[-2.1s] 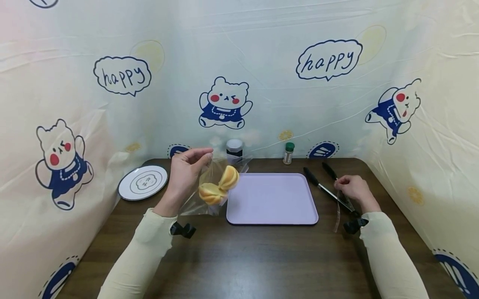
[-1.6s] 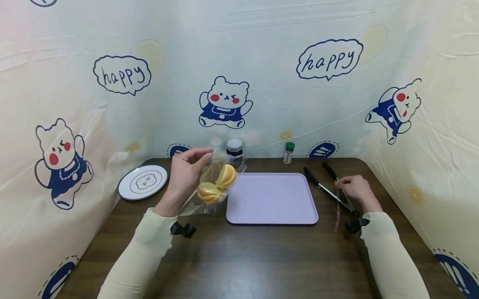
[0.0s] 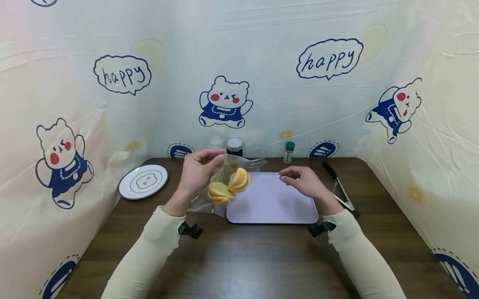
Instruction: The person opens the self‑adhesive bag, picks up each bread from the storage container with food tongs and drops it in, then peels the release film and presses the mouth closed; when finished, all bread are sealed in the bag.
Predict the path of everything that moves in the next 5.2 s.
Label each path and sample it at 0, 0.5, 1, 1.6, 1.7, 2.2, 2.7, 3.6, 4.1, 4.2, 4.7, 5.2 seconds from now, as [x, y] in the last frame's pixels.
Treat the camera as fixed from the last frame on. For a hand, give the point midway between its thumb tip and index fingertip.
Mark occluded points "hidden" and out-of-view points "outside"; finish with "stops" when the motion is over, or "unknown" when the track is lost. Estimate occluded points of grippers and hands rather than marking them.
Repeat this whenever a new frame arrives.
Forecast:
clear plastic bag with two breads: [226, 187] [233, 188] [235, 187] [240, 184] [241, 183] [246, 179] [246, 180] [252, 183] [251, 182] [251, 182] [251, 182] [256, 179]
left hand: [218, 154] [226, 157] [229, 159] [222, 155] [221, 156] [220, 159] [220, 161] [212, 160] [215, 163] [216, 164] [216, 162] [220, 165]
right hand: [274, 177] [255, 174] [252, 172] [260, 169] [261, 168] [263, 167] [263, 167] [272, 162] [273, 168] [273, 169] [272, 168] [271, 165]

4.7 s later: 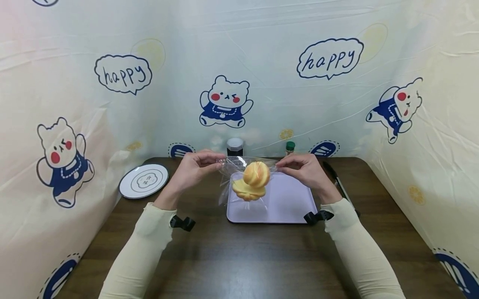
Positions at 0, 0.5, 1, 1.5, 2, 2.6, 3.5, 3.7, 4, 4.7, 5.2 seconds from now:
clear plastic bag with two breads: [251, 182] [257, 179] [260, 186] [258, 189] [263, 184] [260, 184] [250, 183] [244, 184] [233, 186] [203, 195] [198, 200]
left hand: [216, 162] [220, 164] [236, 173] [244, 179] [229, 186] [230, 185] [218, 171] [216, 167] [209, 163] [183, 169] [175, 171]
right hand: [272, 168] [271, 164] [263, 167] [258, 171] [267, 163] [267, 164] [267, 165] [263, 167] [263, 168] [269, 170] [272, 170]

